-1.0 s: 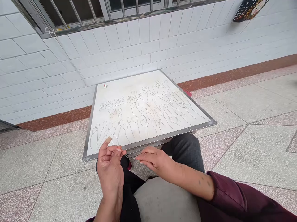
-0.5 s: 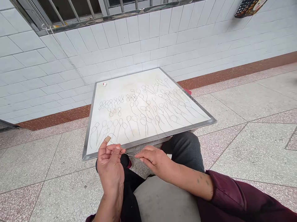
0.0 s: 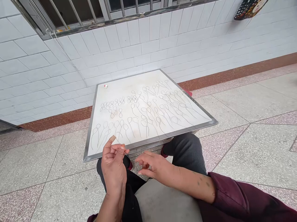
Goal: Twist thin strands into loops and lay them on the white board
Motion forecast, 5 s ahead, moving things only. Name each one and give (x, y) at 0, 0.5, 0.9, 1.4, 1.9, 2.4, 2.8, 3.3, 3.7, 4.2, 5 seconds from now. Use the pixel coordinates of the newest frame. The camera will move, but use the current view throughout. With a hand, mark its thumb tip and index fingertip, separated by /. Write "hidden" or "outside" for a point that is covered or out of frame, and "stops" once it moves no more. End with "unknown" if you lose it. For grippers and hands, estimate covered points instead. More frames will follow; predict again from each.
thin wire strand: (131, 158) (132, 157) (132, 157) (133, 155) (140, 158) (141, 158) (141, 160) (140, 159) (140, 156) (138, 156) (137, 158)
left hand: (123, 144)/(115, 137) (130, 145)/(120, 137) (129, 145)/(121, 138) (131, 148)/(127, 139) (137, 150)/(132, 142) (141, 152)/(135, 143) (142, 154)/(135, 141) (140, 153)/(125, 137) (141, 154)/(129, 138) (139, 151)/(128, 137) (135, 149)/(124, 137)
right hand: (139, 169)/(137, 164) (135, 163)/(133, 162) (139, 164)/(131, 166) (136, 162)/(131, 169) (139, 151)/(136, 149) (140, 151)/(141, 150) (144, 142)/(140, 138) (141, 147)/(141, 152) (141, 151)/(144, 155) (138, 148)/(139, 152) (134, 145)/(130, 140)

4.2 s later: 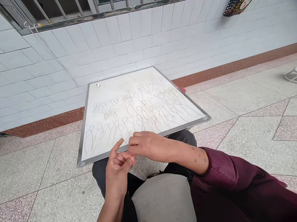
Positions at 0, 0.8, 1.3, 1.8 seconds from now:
right hand: (133, 151)/(134, 155) (129, 148)/(124, 143) (130, 154)/(129, 149) (129, 151)/(128, 150)

